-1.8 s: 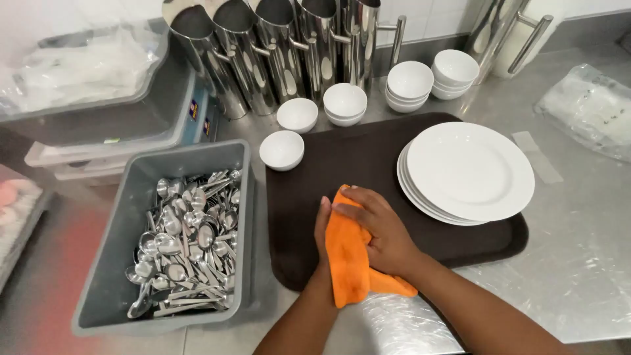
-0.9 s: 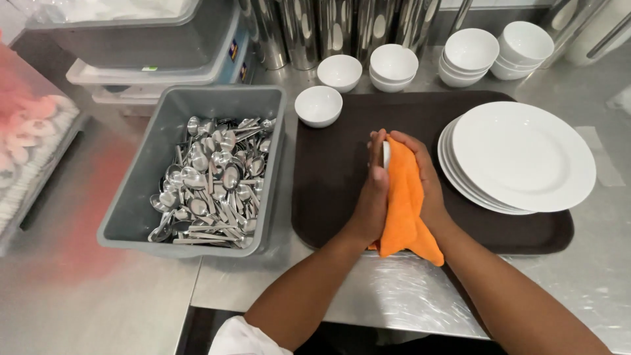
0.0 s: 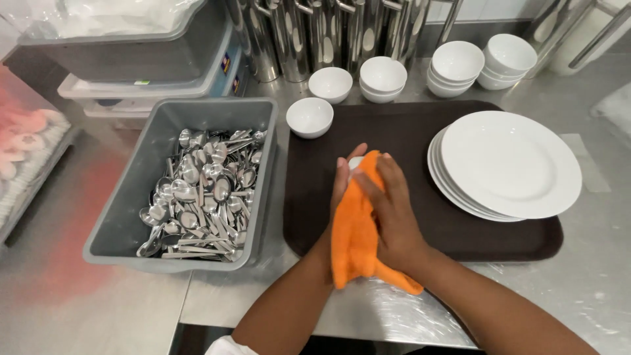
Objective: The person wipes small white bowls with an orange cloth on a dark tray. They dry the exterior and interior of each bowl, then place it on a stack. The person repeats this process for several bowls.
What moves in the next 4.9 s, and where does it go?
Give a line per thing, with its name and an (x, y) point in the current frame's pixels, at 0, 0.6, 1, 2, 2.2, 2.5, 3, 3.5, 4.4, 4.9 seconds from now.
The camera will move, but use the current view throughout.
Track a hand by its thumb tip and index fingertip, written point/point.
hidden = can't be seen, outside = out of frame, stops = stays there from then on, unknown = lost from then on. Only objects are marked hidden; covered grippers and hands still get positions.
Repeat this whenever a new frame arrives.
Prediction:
orange cloth: (357, 229) (367, 233) (366, 233) (407, 215) (405, 209) (388, 217) (416, 191) (390, 163) (391, 176) (393, 181)
small white bowl: (357, 170) hidden hidden (374, 184) (377, 173) (364, 168) (360, 174) (364, 178) (362, 184) (368, 181)
left hand: (346, 164)/(372, 148) (367, 157)/(401, 156) (351, 156)/(381, 153) (355, 166)/(382, 143) (348, 154)/(358, 142) (377, 162)/(356, 148) (343, 152)/(371, 160) (356, 149)/(379, 151) (361, 152)/(379, 164) (365, 148)/(377, 163)
right hand: (355, 223)/(357, 173) (374, 209)/(371, 159) (362, 219)/(359, 166) (384, 183)/(380, 181) (387, 179)/(381, 186) (394, 173)/(384, 191) (461, 150)/(451, 160) (345, 242)/(371, 197) (341, 251)/(373, 214) (339, 248)/(370, 215)

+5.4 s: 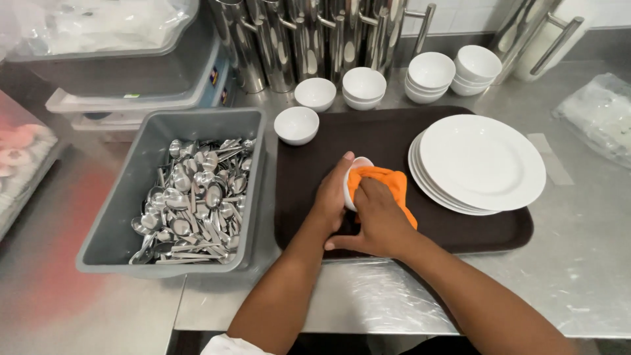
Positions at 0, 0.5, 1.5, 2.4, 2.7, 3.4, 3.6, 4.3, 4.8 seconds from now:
orange cloth: (385, 186) (384, 190) (387, 170) (386, 189) (383, 185) (404, 181) (398, 172) (384, 180) (380, 176)
small white bowl: (356, 182) (353, 184) (355, 182) (355, 185) (353, 180) (372, 181) (368, 182) (371, 193) (374, 198)
left hand: (357, 153)/(369, 166) (348, 158)/(360, 171) (346, 152)/(364, 163) (348, 160)/(362, 170) (345, 152)/(366, 166) (344, 153)/(360, 166) (348, 155)/(364, 173) (363, 164)/(381, 175) (375, 187)/(388, 185)
right hand: (329, 247)/(359, 213) (325, 251)/(353, 213) (342, 204)/(366, 171) (331, 234)/(355, 207) (327, 245)/(339, 193) (397, 164)/(385, 159) (393, 157)/(391, 162) (396, 157)/(363, 157) (389, 171)/(369, 151)

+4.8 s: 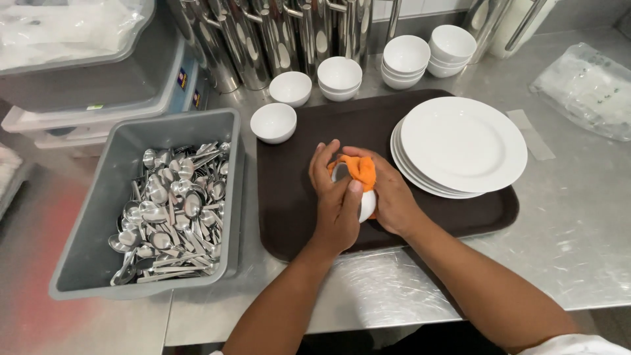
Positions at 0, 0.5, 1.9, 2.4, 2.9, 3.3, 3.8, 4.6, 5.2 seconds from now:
orange cloth: (361, 171) (346, 177) (343, 177) (350, 188) (341, 179) (368, 168) (357, 180) (367, 250) (326, 191)
small white bowl: (357, 194) (312, 179) (336, 190) (329, 181) (330, 174) (365, 195) (341, 168) (362, 188) (314, 171)
left hand: (356, 183)/(369, 179) (296, 159)/(332, 149) (320, 175)/(324, 135) (336, 199)/(313, 141) (318, 165)/(323, 138) (355, 192)/(354, 144) (347, 167)/(336, 132) (374, 207)/(365, 153) (291, 158)/(317, 140)
right hand: (370, 165)/(348, 146) (321, 210)/(305, 188) (339, 194)/(332, 157) (344, 173)/(338, 155) (346, 194)/(340, 157) (380, 168)/(357, 156) (360, 188)/(364, 150) (362, 170)/(355, 141) (327, 219)/(315, 182)

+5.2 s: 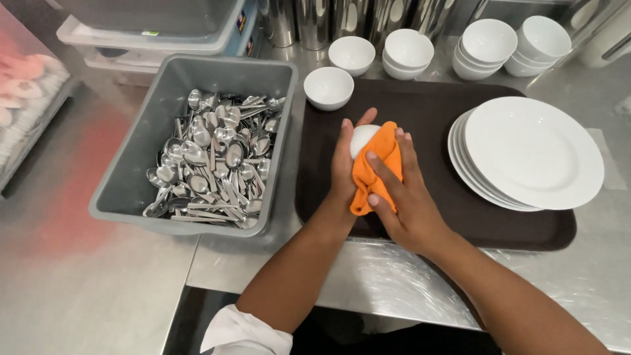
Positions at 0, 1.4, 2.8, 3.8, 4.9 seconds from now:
orange cloth: (378, 168) (392, 168) (416, 229) (396, 172) (406, 166)
small white bowl: (364, 145) (383, 147) (410, 176) (395, 146) (389, 139)
left hand: (344, 126)/(373, 114) (367, 138)/(390, 108) (430, 194)/(420, 134) (416, 182)/(391, 115) (354, 122)/(378, 128)
right hand: (372, 196)/(369, 156) (389, 180)/(397, 133) (411, 170)/(422, 119) (400, 181)/(418, 134) (418, 161)/(430, 145)

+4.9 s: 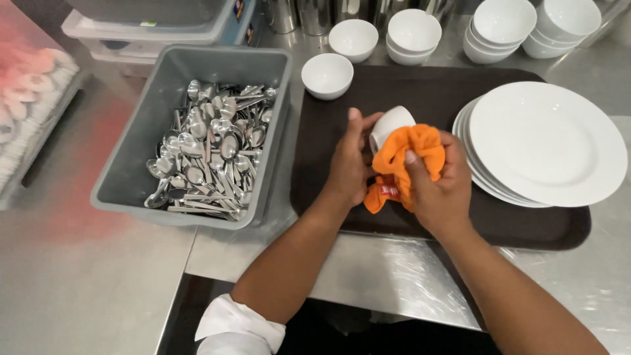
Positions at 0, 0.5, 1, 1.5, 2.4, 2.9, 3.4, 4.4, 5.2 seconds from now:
orange cloth: (406, 158) (421, 138) (404, 152) (393, 161) (408, 171) (410, 166) (408, 160) (399, 169) (397, 153)
small white bowl: (391, 129) (391, 157) (385, 149) (384, 150) (389, 164) (387, 163) (391, 166) (387, 160) (386, 165)
left hand: (353, 112)/(382, 117) (375, 119)/(402, 130) (378, 119)/(395, 135) (388, 119)/(403, 135) (392, 122)/(397, 150) (392, 121)/(402, 151) (396, 125)/(401, 157) (393, 125)/(398, 150) (390, 125)/(405, 149)
right hand: (419, 153)/(433, 136) (416, 143)/(444, 134) (386, 190)/(398, 177) (351, 199)/(380, 137) (397, 154)/(411, 137) (399, 151)/(410, 136) (405, 148)/(409, 140) (384, 163)/(388, 148) (397, 145)/(401, 135)

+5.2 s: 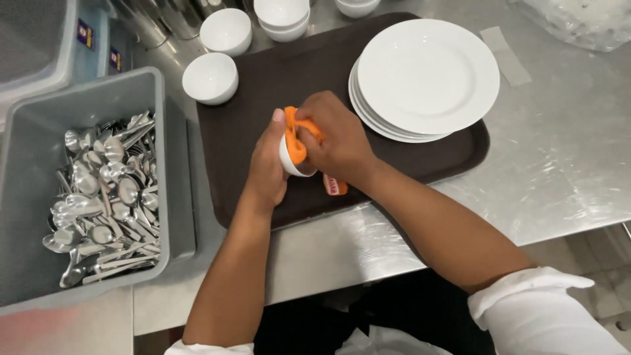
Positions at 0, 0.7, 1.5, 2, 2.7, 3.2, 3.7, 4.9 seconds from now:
orange cloth: (301, 136) (304, 143) (328, 181) (321, 165) (299, 181) (297, 182) (299, 182) (302, 164)
small white bowl: (294, 151) (282, 127) (298, 141) (276, 124) (207, 54) (204, 61) (210, 66) (210, 64)
left hand: (280, 112)/(306, 129) (281, 117)/(276, 99) (265, 117)/(288, 112) (245, 123)/(250, 109) (226, 72)/(220, 58) (228, 76)/(226, 64) (232, 81)/(229, 71) (279, 41)/(291, 3)
right hand: (297, 128)/(297, 117) (302, 123)/(286, 106) (313, 145)/(314, 127) (314, 105)/(332, 125) (282, 165)/(304, 161) (283, 165)/(310, 159) (285, 163)/(312, 160) (292, 141)/(316, 144)

